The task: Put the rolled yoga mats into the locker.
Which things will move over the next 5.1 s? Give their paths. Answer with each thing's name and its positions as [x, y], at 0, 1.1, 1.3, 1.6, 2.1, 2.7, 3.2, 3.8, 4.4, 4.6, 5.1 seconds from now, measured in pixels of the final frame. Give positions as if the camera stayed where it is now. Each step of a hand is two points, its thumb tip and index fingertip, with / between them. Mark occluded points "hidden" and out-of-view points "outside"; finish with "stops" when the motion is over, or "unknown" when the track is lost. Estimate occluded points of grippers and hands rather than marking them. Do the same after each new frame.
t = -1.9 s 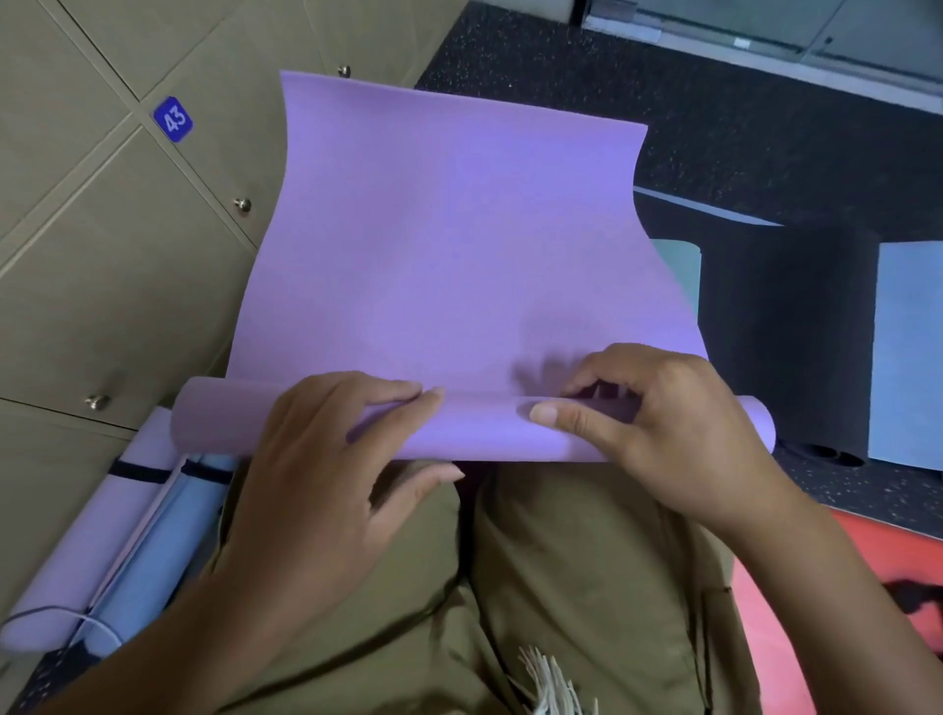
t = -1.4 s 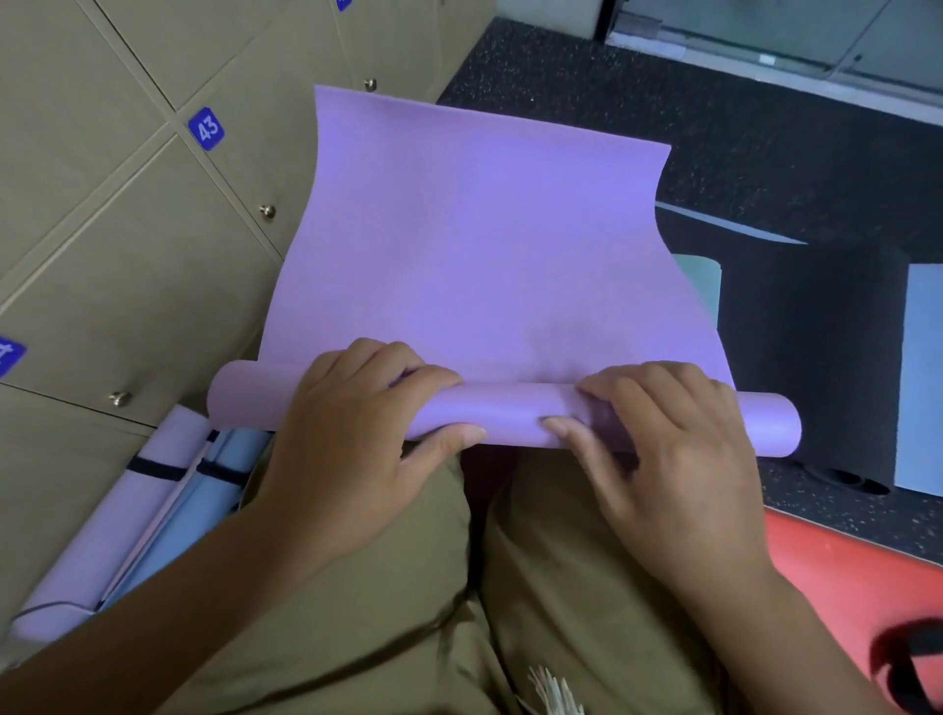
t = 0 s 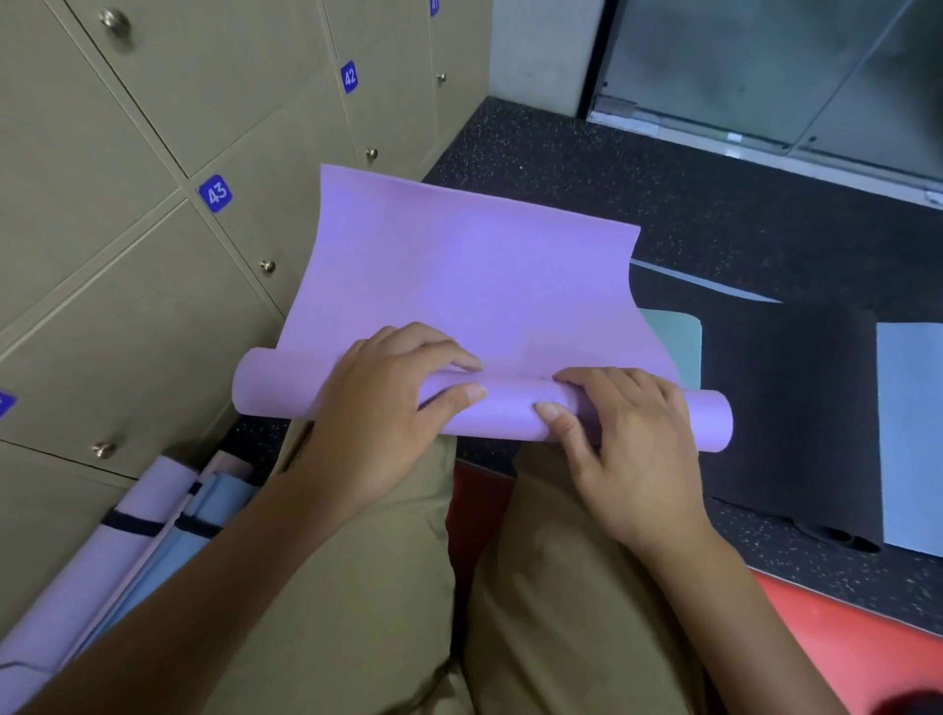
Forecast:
purple yoga mat: [479, 324] [489, 302] [491, 298] [493, 290] [491, 298] [510, 291] [491, 414] [466, 569] [470, 521] [479, 530] [481, 487]
left hand: [478, 381]/[479, 364] [470, 356]/[471, 325] [472, 362]/[464, 315] [473, 329]/[471, 302] [503, 343]/[447, 306] [515, 329]/[455, 272] [510, 535]/[451, 405] outside/[431, 581] [501, 601]/[477, 519] [500, 596]/[477, 505] [506, 511]/[496, 454]
right hand: [554, 398]/[561, 385] [567, 343]/[569, 348] [565, 321]/[569, 342] [560, 316]/[567, 317] [542, 351]/[585, 308] [563, 317]/[611, 293] [571, 488]/[661, 453] [574, 681]/[633, 622] [564, 579]/[574, 534] [559, 552]/[572, 531] [577, 550]/[599, 480]

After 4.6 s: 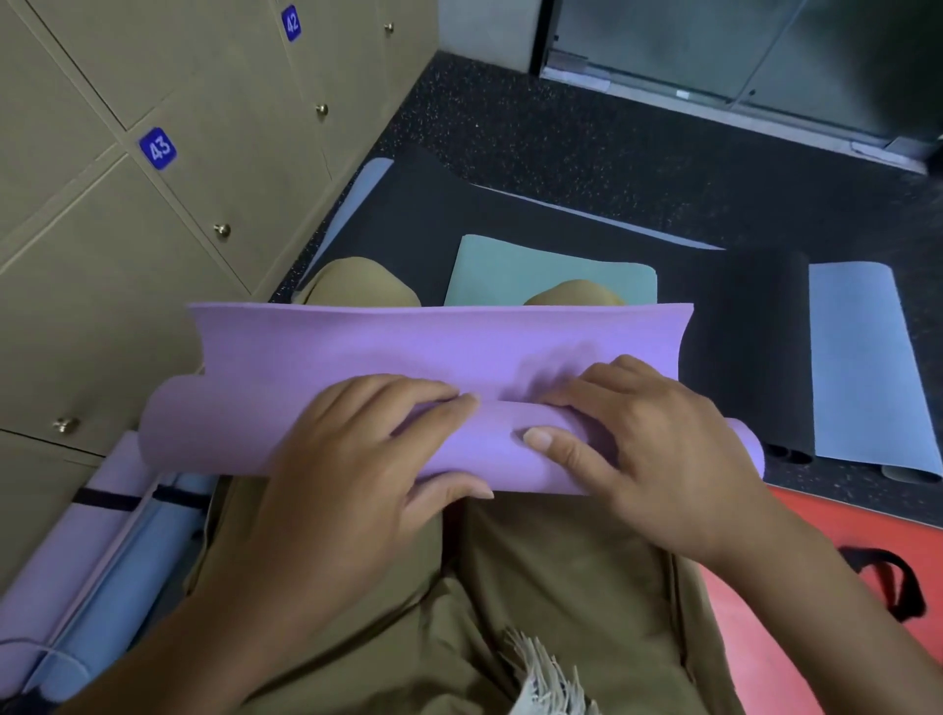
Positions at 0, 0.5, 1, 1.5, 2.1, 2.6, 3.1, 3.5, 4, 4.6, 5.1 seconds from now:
purple yoga mat: [464, 420] [463, 386] [469, 362] [466, 330] [457, 297] [445, 271] [517, 207] [655, 49] [588, 170] [503, 345] [490, 354]
left hand: [488, 468]/[461, 403] [488, 392]/[474, 361] [490, 421]/[471, 344] [514, 362]/[467, 300] [529, 351]/[507, 277] [542, 340]/[493, 262] [568, 258]/[517, 190] [655, 153]/[599, 48] [667, 186]/[606, 64] [591, 350]/[510, 218] [568, 336]/[495, 216]
right hand: [537, 423]/[546, 419] [551, 430]/[567, 375] [557, 343]/[556, 344] [563, 363]/[577, 308] [560, 301]/[571, 279] [600, 286]/[626, 252] [668, 210]/[742, 141] outside outside [561, 197]/[593, 33] [516, 247]/[530, 89]

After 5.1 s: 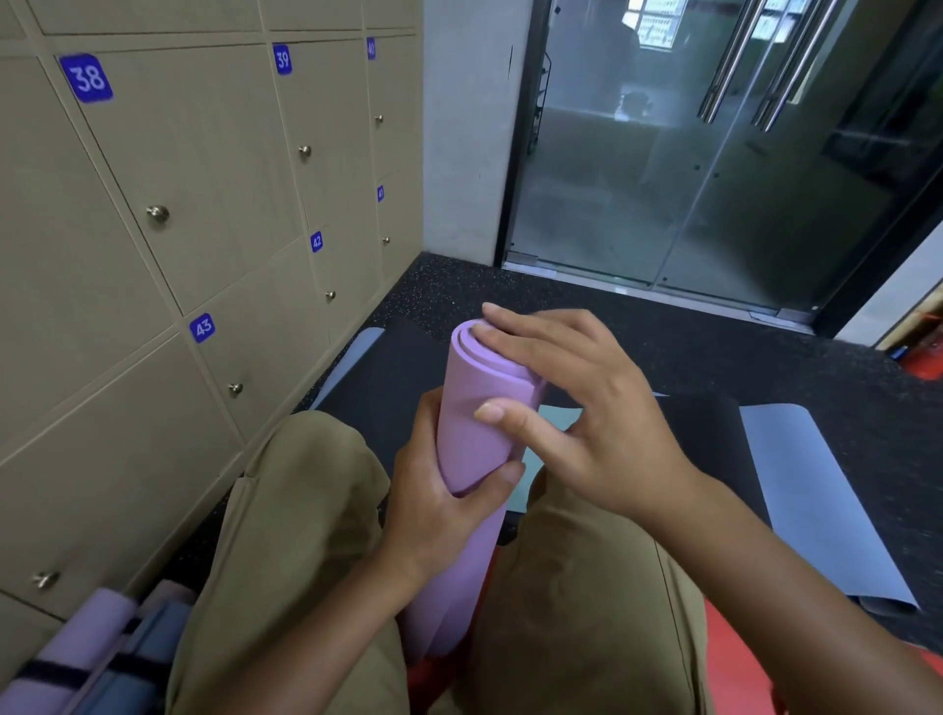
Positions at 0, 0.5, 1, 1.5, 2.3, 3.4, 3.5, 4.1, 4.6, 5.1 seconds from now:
purple yoga mat: [471, 464] [479, 468] [561, 392] [564, 466] [553, 480] [522, 477] stops
black elastic strap loop: [819, 678] [819, 678] [819, 678] [819, 678] outside [769, 663] [768, 650] [711, 571] [729, 541] [742, 492]
left hand: [518, 453]/[471, 384] [516, 445]/[468, 385] [612, 406]/[577, 345] [707, 518]/[680, 435] [691, 515]/[646, 460] [671, 508]/[631, 454] [672, 509]/[632, 453] [671, 513]/[634, 451] [669, 515]/[632, 454] [673, 525]/[639, 463]
right hand: [482, 402]/[486, 329] [511, 377]/[495, 325] [659, 339]/[658, 270] [763, 511]/[771, 425] [847, 709]/[856, 674] [788, 651]/[785, 684] [779, 621]/[775, 658] [732, 573]/[710, 537] [709, 539]/[713, 506] [706, 524]/[715, 460]

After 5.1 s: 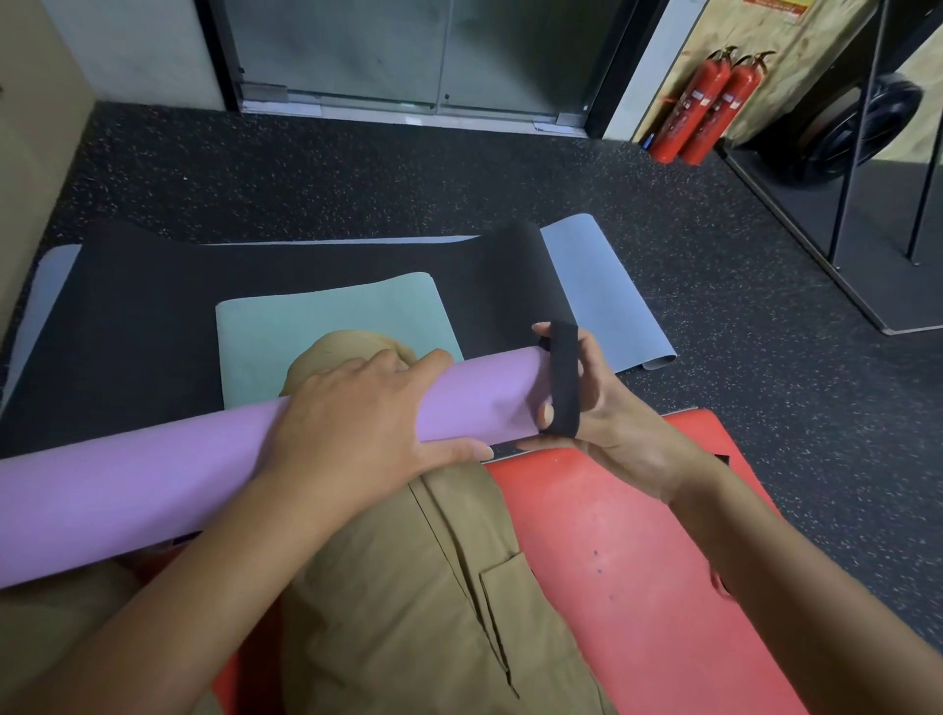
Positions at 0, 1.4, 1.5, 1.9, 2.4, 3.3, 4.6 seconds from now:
purple yoga mat: [273, 460] [279, 458] [277, 459] [276, 449] [295, 440] outside outside
black elastic strap loop: [563, 379] [470, 385] [471, 386] [481, 389] [450, 393] [117, 296] outside
left hand: [496, 445]/[445, 365] [496, 431]/[460, 306] [497, 425]/[460, 315] [507, 403]/[464, 342] [502, 414]/[458, 362] [184, 390]/[122, 271] outside
right hand: [531, 424]/[527, 332] [487, 394]/[498, 299] [480, 394]/[500, 310] [501, 369]/[508, 319] [533, 345]/[519, 313] [262, 191]/[279, 163] outside

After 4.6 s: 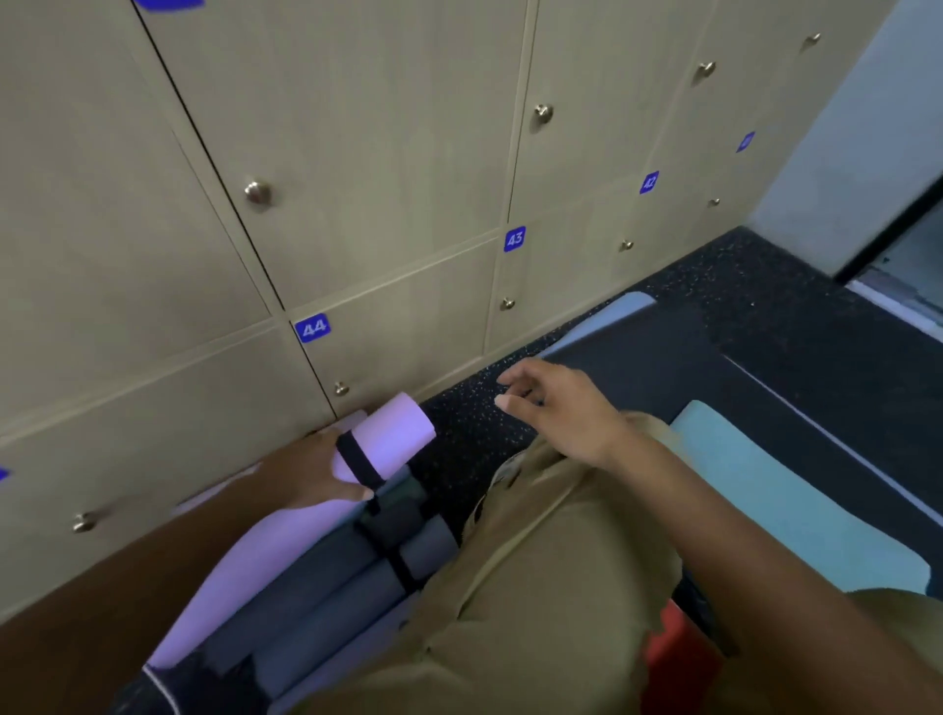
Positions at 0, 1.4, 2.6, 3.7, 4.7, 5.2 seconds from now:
purple yoga mat: [287, 531] [277, 549] stops
black elastic strap loop: [358, 461] [349, 507] stops
teal yoga mat: [788, 509] [788, 509] [788, 509] [788, 509] [815, 526] [844, 504]
left hand: [374, 499]/[360, 438] [363, 459]/[352, 454] [684, 405]/[666, 388] [703, 464]/[683, 449] [761, 461]/[741, 443] [770, 474]/[763, 466]
right hand: [501, 398]/[501, 386] [460, 412]/[463, 398] [693, 451]/[698, 444] [654, 544]/[673, 510] [753, 519]/[739, 514] [832, 482]/[817, 485]

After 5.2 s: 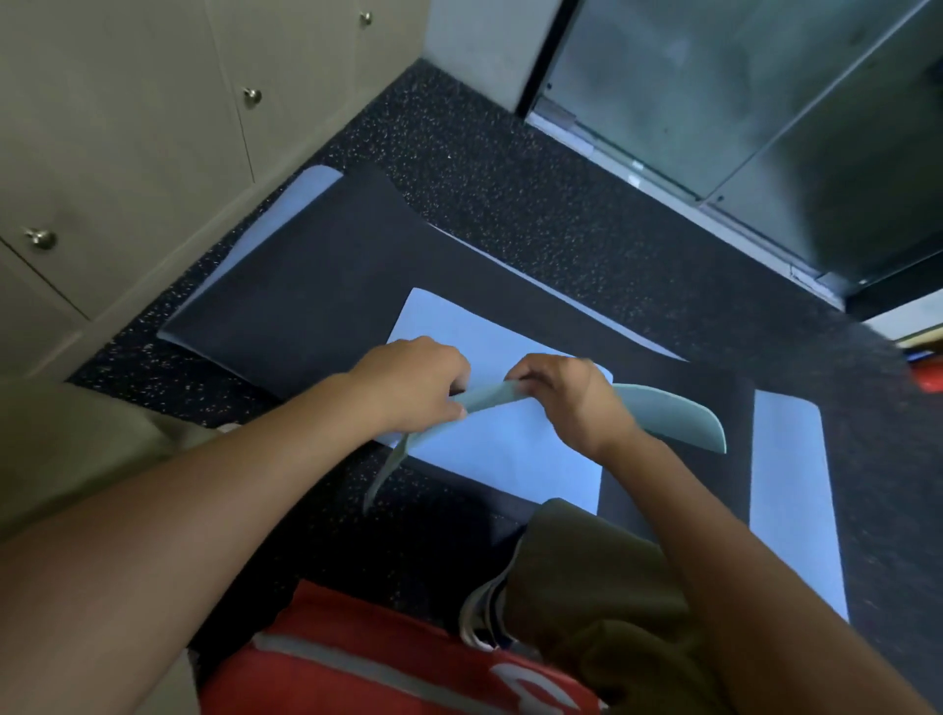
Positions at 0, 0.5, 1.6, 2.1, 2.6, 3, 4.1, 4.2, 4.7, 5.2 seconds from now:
teal yoga mat: [538, 405] [497, 345] [511, 425] [550, 496] outside outside outside outside outside outside
left hand: [457, 407]/[448, 399] [451, 319]/[420, 333] [444, 298]/[415, 308] [526, 368]/[462, 375] unknown
right hand: [526, 381]/[512, 390] [459, 446]/[481, 385] [555, 334]/[557, 329] [724, 447]/[725, 433] outside unknown

